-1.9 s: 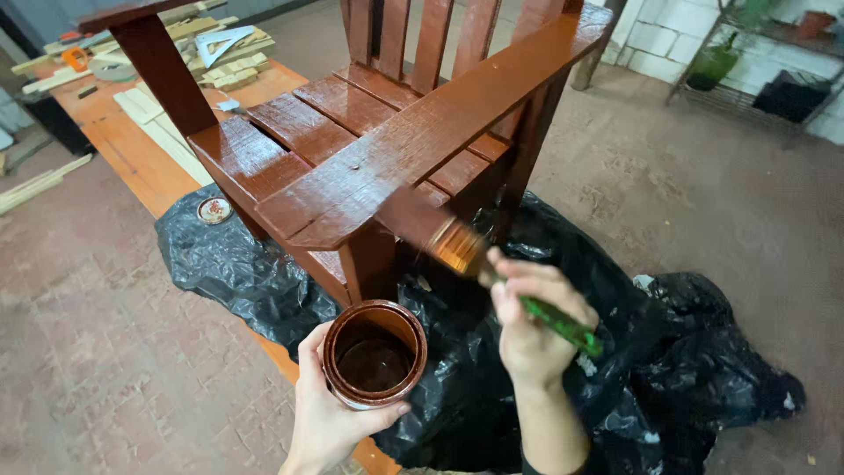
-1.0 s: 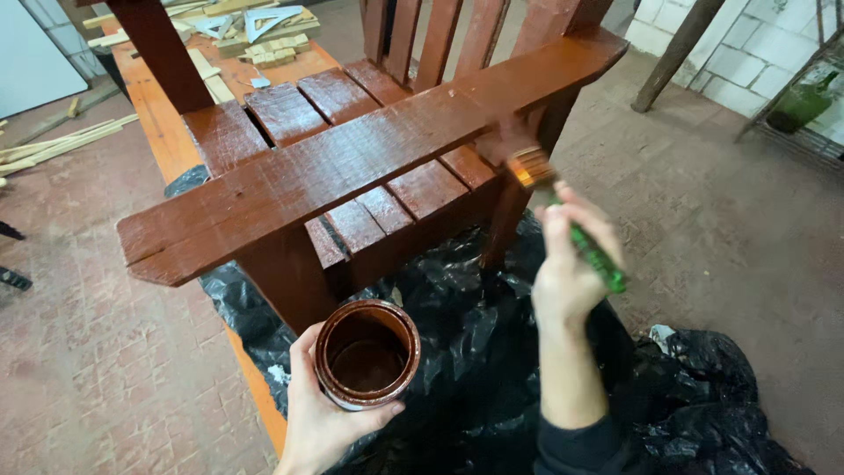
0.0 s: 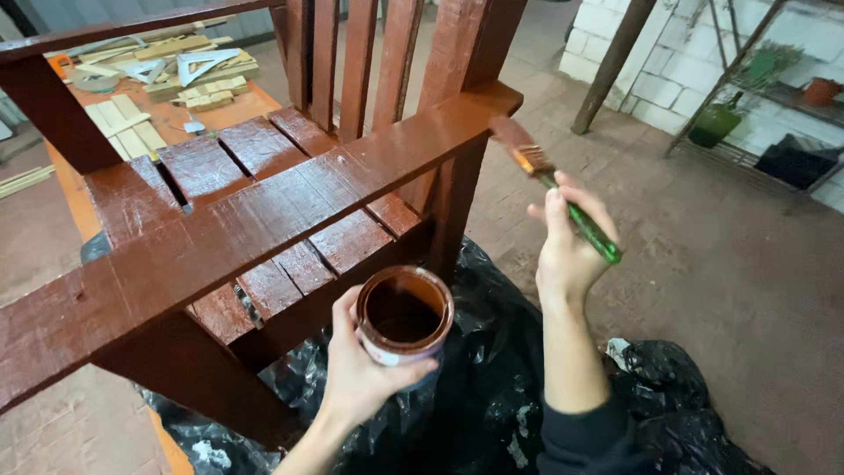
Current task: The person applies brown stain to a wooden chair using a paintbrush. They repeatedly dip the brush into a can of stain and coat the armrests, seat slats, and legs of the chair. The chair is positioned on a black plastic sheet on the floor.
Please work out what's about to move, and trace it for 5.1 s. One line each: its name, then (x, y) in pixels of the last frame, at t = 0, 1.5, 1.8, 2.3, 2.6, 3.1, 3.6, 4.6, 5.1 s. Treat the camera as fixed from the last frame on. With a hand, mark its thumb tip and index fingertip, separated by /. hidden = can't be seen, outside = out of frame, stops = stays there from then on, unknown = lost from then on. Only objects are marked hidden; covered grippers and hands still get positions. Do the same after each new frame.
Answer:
green-handled paintbrush: (551, 183) (543, 191) (440, 277) (244, 417) (160, 473) outside outside outside outside
open can of brown stain: (405, 315) (421, 289) (377, 333) (263, 417) outside outside outside outside outside
left hand: (430, 364)/(366, 288) (458, 337)/(389, 264) (407, 377)/(337, 307) (294, 474)/(222, 385) outside/(134, 440) outside outside/(25, 431) outside/(30, 404) outside/(20, 404)
right hand: (552, 198)/(554, 198) (542, 201)/(547, 199) (442, 290)/(444, 288) (244, 435)/(251, 428) outside outside outside outside outside

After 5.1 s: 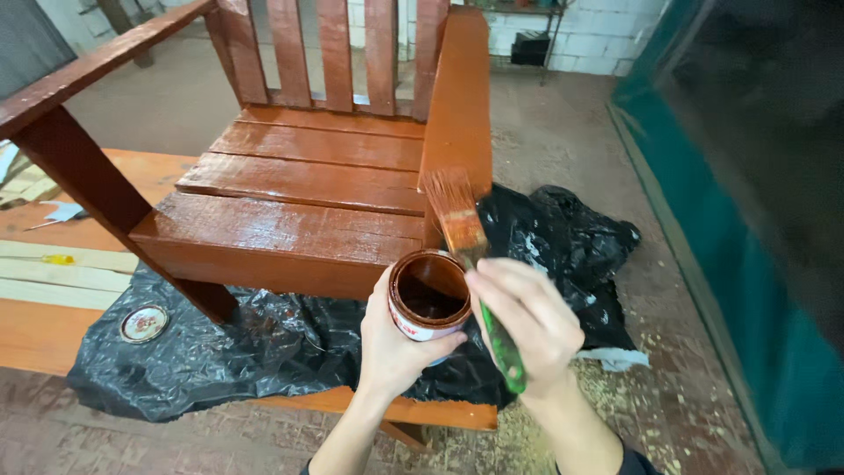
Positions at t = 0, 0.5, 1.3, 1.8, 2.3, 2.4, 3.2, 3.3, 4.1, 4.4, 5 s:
green-handled paintbrush: (475, 274) (473, 295) (461, 308) (502, 261) (509, 233) (511, 238) (523, 254) (519, 249) (516, 218) (514, 225) (509, 233)
open can of brown stain: (429, 296) (431, 290) (420, 280) (419, 271) (430, 273) (429, 275) (430, 266) (432, 268) (425, 269) stops
left hand: (462, 338)/(409, 265) (467, 324)/(411, 257) (435, 328)/(404, 243) (439, 316)/(399, 237) (447, 317)/(406, 235) (448, 317)/(407, 235) (449, 308)/(410, 231) (451, 311)/(411, 235) (444, 314)/(403, 233) (442, 317)/(401, 237) (441, 318)/(400, 239)
right hand: (468, 287)/(473, 277) (467, 321)/(465, 311) (437, 313)/(443, 308) (498, 259)/(503, 255) (518, 232)/(521, 228) (525, 232)/(526, 232) (534, 237)/(536, 243) (529, 238)/(529, 242) (531, 204)/(519, 216) (535, 204)/(519, 224) (538, 210)/(513, 222)

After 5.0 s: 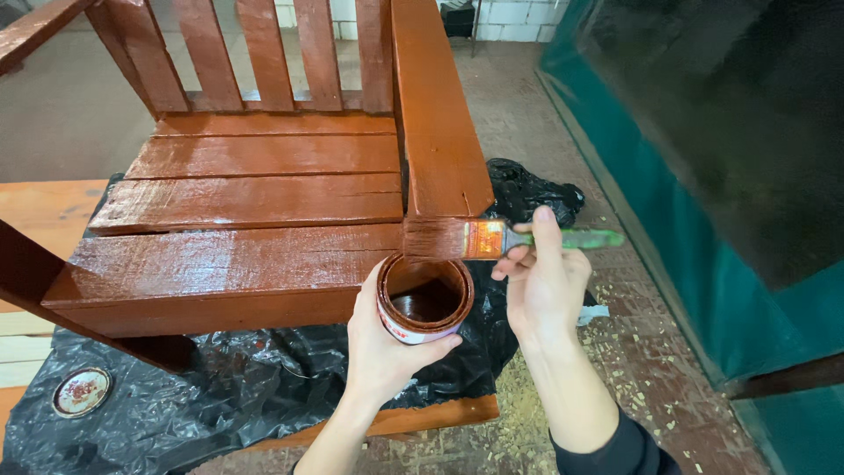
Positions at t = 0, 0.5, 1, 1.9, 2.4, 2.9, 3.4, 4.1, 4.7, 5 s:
green-handled paintbrush: (512, 239) (509, 240) (516, 247) (537, 284) (520, 313) (517, 320) (531, 334) (492, 337) (507, 342) (544, 307)
left hand: (453, 341)/(392, 261) (451, 343)/(389, 263) (444, 349)/(380, 270) (457, 353)/(400, 272) (458, 353)/(401, 272) (460, 353)/(405, 272) (452, 354)/(401, 272) (454, 354)/(401, 270) (458, 353)/(405, 268) (455, 352)/(396, 271)
right hand: (541, 212)/(513, 226) (542, 212)/(515, 230) (544, 226)/(523, 245) (556, 280)/(557, 274) (571, 338)/(548, 300) (486, 337)/(506, 318) (488, 344)/(505, 328) (471, 352)/(488, 322) (483, 349)/(504, 329) (507, 325)/(522, 304)

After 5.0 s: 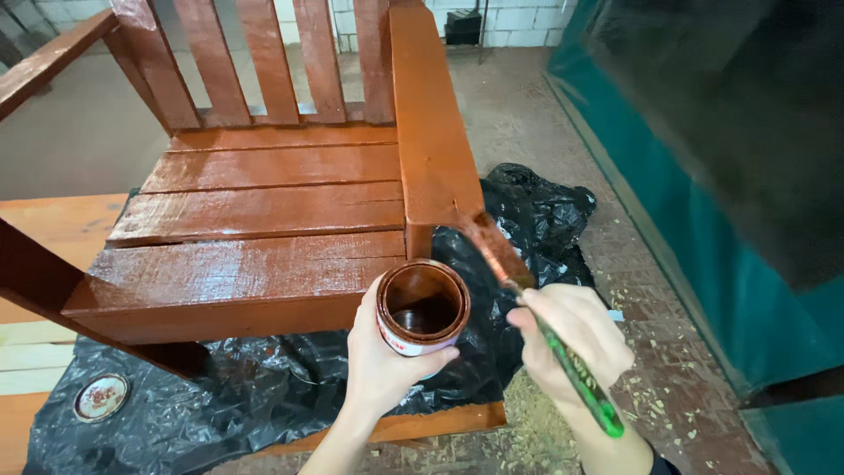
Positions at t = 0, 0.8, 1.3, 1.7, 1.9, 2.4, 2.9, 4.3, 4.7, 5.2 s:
green-handled paintbrush: (531, 306) (528, 207) (507, 232) (500, 223) (502, 220) (514, 214) (517, 209) (579, 272) (575, 288) (586, 274)
open can of brown stain: (422, 307) (435, 302) (445, 292) (439, 287) (438, 289) (435, 291) (433, 297) (439, 298) (447, 296) (453, 300)
left hand: (451, 353)/(394, 274) (469, 343)/(403, 271) (482, 332)/(410, 264) (475, 326)/(403, 259) (474, 328)/(403, 261) (470, 332)/(400, 264) (469, 337)/(400, 266) (473, 339)/(404, 268) (480, 341)/(411, 267) (485, 344)/(423, 268)
right hand: (496, 324)/(511, 304) (550, 192)/(527, 202) (525, 200)/(515, 223) (504, 187)/(506, 207) (506, 184)/(510, 208) (522, 178)/(520, 202) (521, 175)/(522, 200) (614, 255)/(598, 261) (593, 286)/(563, 292) (611, 283)/(582, 273)

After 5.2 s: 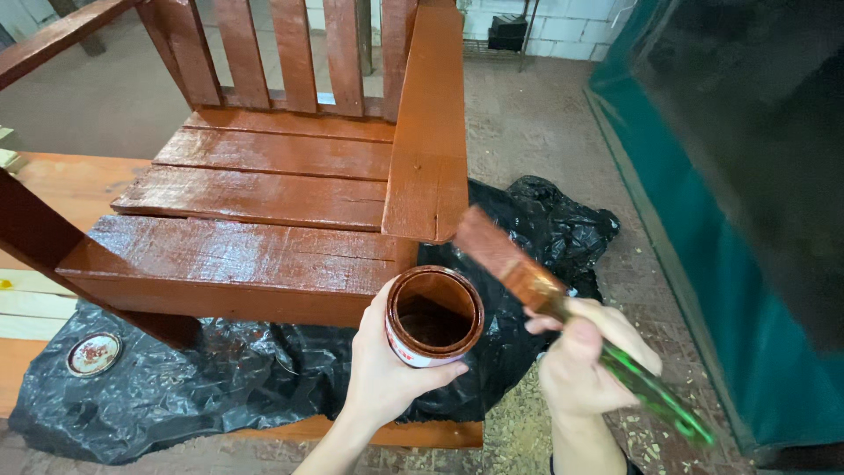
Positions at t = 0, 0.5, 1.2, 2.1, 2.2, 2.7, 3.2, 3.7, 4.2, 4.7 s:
green-handled paintbrush: (568, 314) (529, 323) (378, 326) (195, 205) (171, 197) (164, 156) (142, 186) (187, 145) (136, 234) (74, 256)
open can of brown stain: (434, 317) (421, 335) (302, 375) (123, 359) (107, 352) (90, 335) (109, 317) (73, 283) (41, 328) (49, 371)
left hand: (460, 367)/(409, 278) (445, 386)/(393, 295) (324, 424)/(282, 338) (161, 392)/(85, 334) (138, 387)/(71, 320) (98, 338)/(72, 284) (112, 324)/(75, 279) (92, 319)/(61, 240) (38, 370)/(28, 289) (70, 404)/(17, 346)
right hand: (591, 329)/(567, 311) (501, 319)/(510, 309) (374, 324)/(364, 310) (187, 199)/(188, 205) (162, 175)/(167, 186) (161, 145)/(170, 151) (128, 187)/(135, 181) (180, 134)/(199, 151) (125, 227)/(131, 235) (66, 242)/(66, 237)

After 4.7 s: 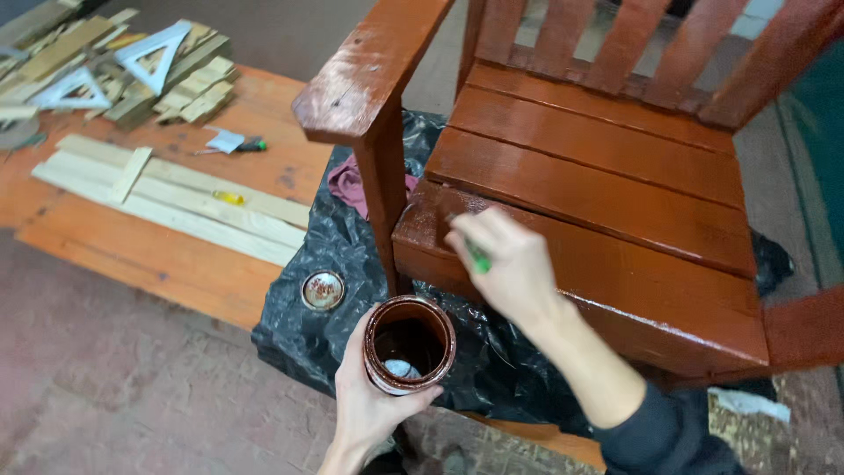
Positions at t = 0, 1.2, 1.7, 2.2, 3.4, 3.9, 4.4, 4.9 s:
green-handled paintbrush: (470, 243) (407, 315) (392, 305) (403, 326) (428, 350) (447, 345) (488, 343) (468, 364)
open can of brown stain: (409, 346) (341, 324) (331, 326) (352, 341) (348, 354) (367, 353) (378, 353) (384, 351)
left hand: (436, 389)/(373, 309) (351, 371)/(334, 286) (344, 371)/(321, 286) (363, 383)/(338, 303) (361, 398)/(335, 312) (378, 402)/(357, 312) (388, 402)/(366, 312) (398, 399)/(375, 311)
right hand: (465, 226)/(464, 220) (404, 315)/(405, 300) (398, 301)/(401, 286) (399, 329)/(401, 318) (423, 349)/(422, 336) (444, 351)/(443, 340) (478, 335)/(478, 324) (465, 361)/(461, 354)

